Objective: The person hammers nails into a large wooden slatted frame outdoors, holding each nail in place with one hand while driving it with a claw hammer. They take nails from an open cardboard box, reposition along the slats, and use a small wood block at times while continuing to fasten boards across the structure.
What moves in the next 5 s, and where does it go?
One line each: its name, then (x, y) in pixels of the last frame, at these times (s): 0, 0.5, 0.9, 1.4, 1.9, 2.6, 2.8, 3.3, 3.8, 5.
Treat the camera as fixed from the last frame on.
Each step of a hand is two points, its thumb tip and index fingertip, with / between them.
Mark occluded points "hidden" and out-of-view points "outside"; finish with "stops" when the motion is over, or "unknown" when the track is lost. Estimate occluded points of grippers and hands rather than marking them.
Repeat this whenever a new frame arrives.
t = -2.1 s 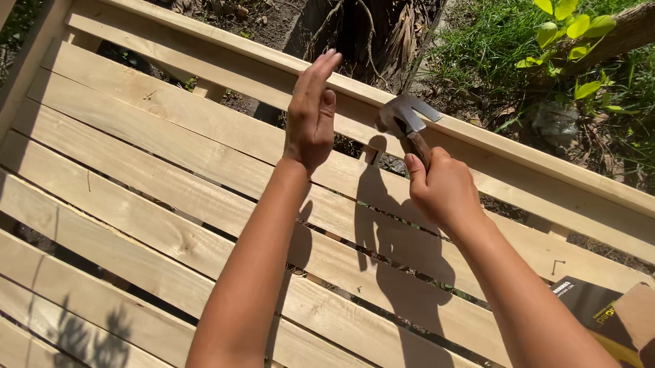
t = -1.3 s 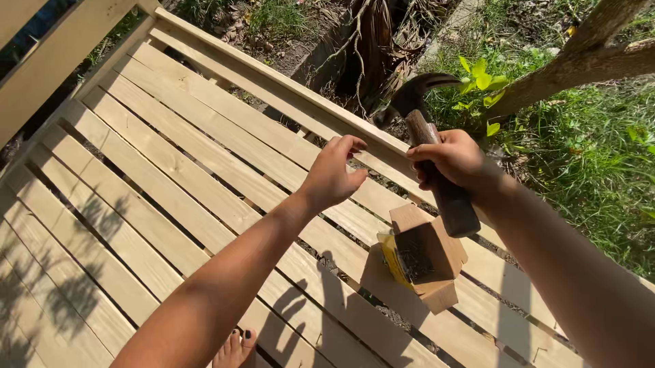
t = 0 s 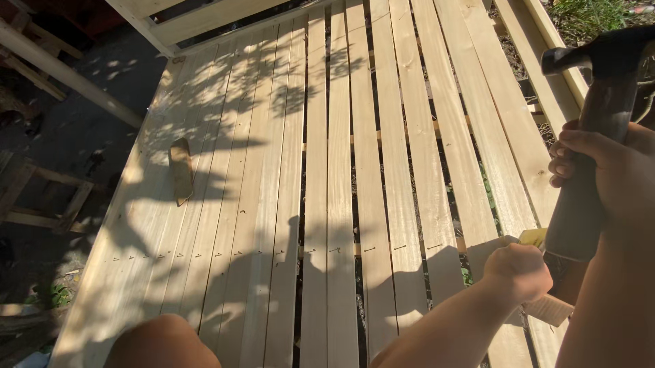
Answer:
claw hammer with wooden handle: (599, 133) (471, 194) (351, 79) (401, 124) (217, 87) (166, 78) (164, 69) (190, 107) (202, 52) (185, 49)
open yellow cardboard nail box: (553, 276) (477, 203) (369, 170) (291, 156) (199, 117) (143, 170) (151, 187) (147, 146) (183, 79) (178, 71)
left hand: (536, 275)/(530, 276) (491, 233)/(494, 233) (362, 185)/(370, 194) (284, 158)/(287, 162) (217, 135)/(220, 141) (142, 184)/(149, 192) (141, 200)/(146, 207) (133, 159)/(137, 168) (181, 91)/(184, 104) (200, 88)/(204, 90)
right hand: (571, 141)/(571, 135) (404, 179)/(406, 176) (359, 161)/(361, 153) (388, 157)/(395, 146) (210, 104)/(225, 101) (161, 90)/(170, 85) (159, 79)/(164, 77) (190, 112)/(192, 110) (197, 61)/(200, 59) (180, 58)/(183, 56)

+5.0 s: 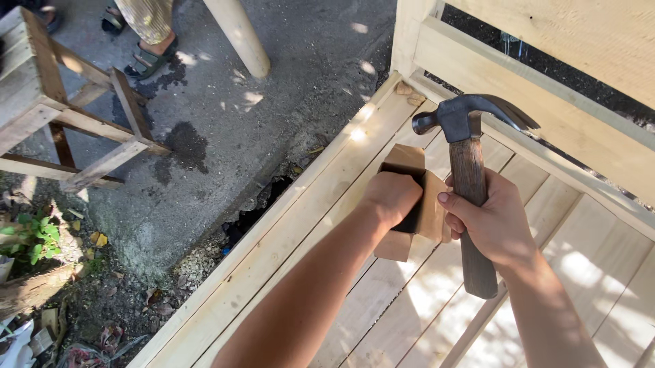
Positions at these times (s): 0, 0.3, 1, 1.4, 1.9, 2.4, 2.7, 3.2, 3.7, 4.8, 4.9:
claw hammer with wooden handle: (470, 186) (443, 183) (393, 182) (374, 199) (319, 229) (311, 230) (362, 279) (329, 302) (358, 262) (303, 310) (302, 311)
small metal nail: hidden hidden (348, 202) (342, 215) (290, 242) (223, 211) (163, 249) (207, 264) (205, 259) (225, 307) (226, 306)
left hand: (407, 199)/(407, 201) (413, 191)/(408, 197) (354, 202)/(357, 201) (341, 216)/(342, 215) (283, 240)/(284, 233) (226, 214)/(229, 209) (165, 244)/(170, 245) (208, 263)/(211, 264) (206, 259)/(209, 258) (225, 309)/(224, 310) (223, 305)/(223, 306)
right hand: (442, 195)/(448, 188) (416, 193)/(423, 186) (370, 198)/(377, 184) (347, 217)/(361, 206) (292, 242)/(301, 228) (290, 230)/(299, 236) (346, 278)/(355, 289) (315, 308)/(319, 304) (340, 268)/(348, 265) (291, 327)/(296, 313) (290, 329)/(296, 315)

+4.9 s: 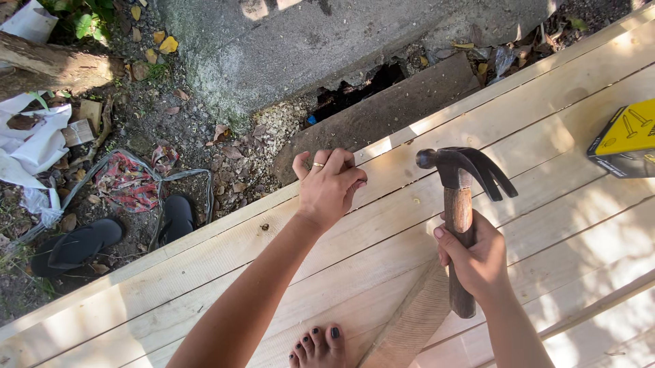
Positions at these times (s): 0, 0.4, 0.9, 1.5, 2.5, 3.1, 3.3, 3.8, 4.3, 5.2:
claw hammer with wooden handle: (458, 220) (445, 226) (414, 234) (461, 198) (490, 186) (490, 186) (490, 186) (490, 186) (492, 171) outside
small wood block: (411, 317) (411, 317) (411, 317) (411, 317) (411, 317) (403, 308) (414, 254) (380, 133) (448, 118) (477, 119)
left hand: (358, 181)/(360, 182) (362, 181)/(363, 182) (365, 181)/(365, 178) (364, 178)/(365, 165) (325, 149)/(320, 149) (325, 142)/(318, 147) (360, 165)/(342, 148) (423, 139)/(384, 117) (461, 137)/(432, 125) (471, 140)/(444, 138)
right hand: (439, 231)/(443, 221) (428, 228)/(430, 231) (404, 234)/(412, 248) (447, 211)/(470, 202) (363, 144)/(371, 130) (434, 294)/(401, 279) (455, 205)/(429, 196) (491, 148)/(523, 101) (482, 190)/(507, 172) outside/(626, 173)

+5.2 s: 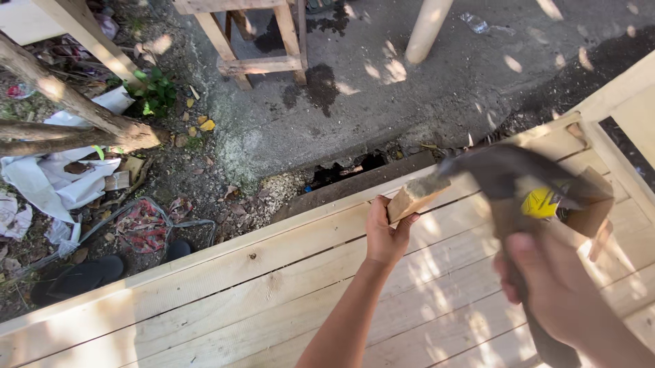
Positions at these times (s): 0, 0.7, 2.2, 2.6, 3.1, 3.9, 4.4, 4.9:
claw hammer with wooden handle: (522, 245) (516, 251) (545, 272) (556, 295) (451, 297) (386, 274) (396, 262) (369, 255)
small wood block: (418, 194) (421, 206) (428, 221) (433, 224) (423, 213) (399, 189) stops
left hand: (416, 210)/(397, 207) (415, 221)/(399, 216) (405, 233)/(403, 219) (400, 237)/(399, 222) (390, 233)/(383, 214) (337, 248)/(310, 210) (335, 245)/(308, 225) (333, 243)/(309, 222)
right hand: (534, 233)/(509, 234) (532, 240)/(505, 245) (535, 280)/(512, 267) (549, 297)/(527, 285) (445, 311)/(442, 288) (384, 284)/(392, 281) (387, 267)/(385, 263) (366, 256)/(369, 255)

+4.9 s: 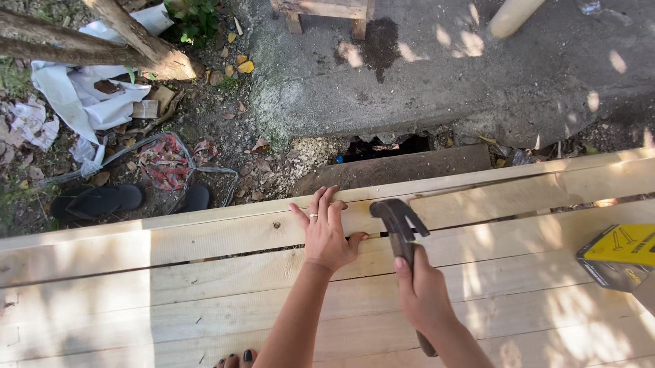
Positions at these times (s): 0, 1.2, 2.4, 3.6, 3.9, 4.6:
claw hammer with wooden handle: (407, 261) (405, 247) outside outside outside outside
left hand: (365, 233)/(343, 205) (344, 214)/(335, 193) (454, 228)/(442, 179) (597, 274)/(599, 271) (571, 261)/(569, 257) (618, 265)/(636, 255)
right hand: (404, 260)/(405, 258) (401, 246)/(405, 240) outside outside outside (628, 277)/outside

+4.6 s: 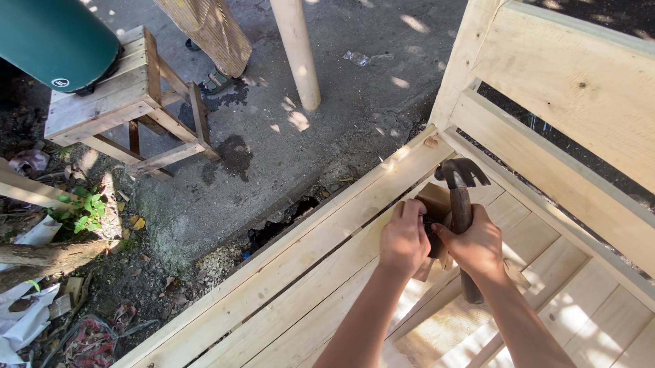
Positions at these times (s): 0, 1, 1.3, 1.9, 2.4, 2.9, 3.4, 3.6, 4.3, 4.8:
claw hammer with wooden handle: (463, 220) (468, 256) (415, 257) (408, 271) (408, 268) (409, 266) (387, 270) (392, 266) (467, 366) outside
small metal nail: hidden (350, 225) (352, 225) (353, 237) (356, 236) (359, 236) (361, 236) (361, 234) hidden hidden
left hand: (420, 224)/(420, 211) (350, 225)/(347, 224) (350, 225)/(350, 224) (351, 234)/(351, 234) (354, 233)/(354, 233) (362, 237)/(352, 213) (364, 238)/(354, 214) (366, 234)/(354, 210) (409, 286)/(402, 256) (436, 348)/(427, 305)
right hand: (438, 227)/(463, 216) (444, 255)/(454, 254) (398, 252)/(406, 259) (393, 265)/(398, 267) (393, 262)/(399, 266) (395, 259)/(401, 263) (373, 262)/(389, 260) (378, 257)/(390, 260) (449, 356)/(463, 362) outside

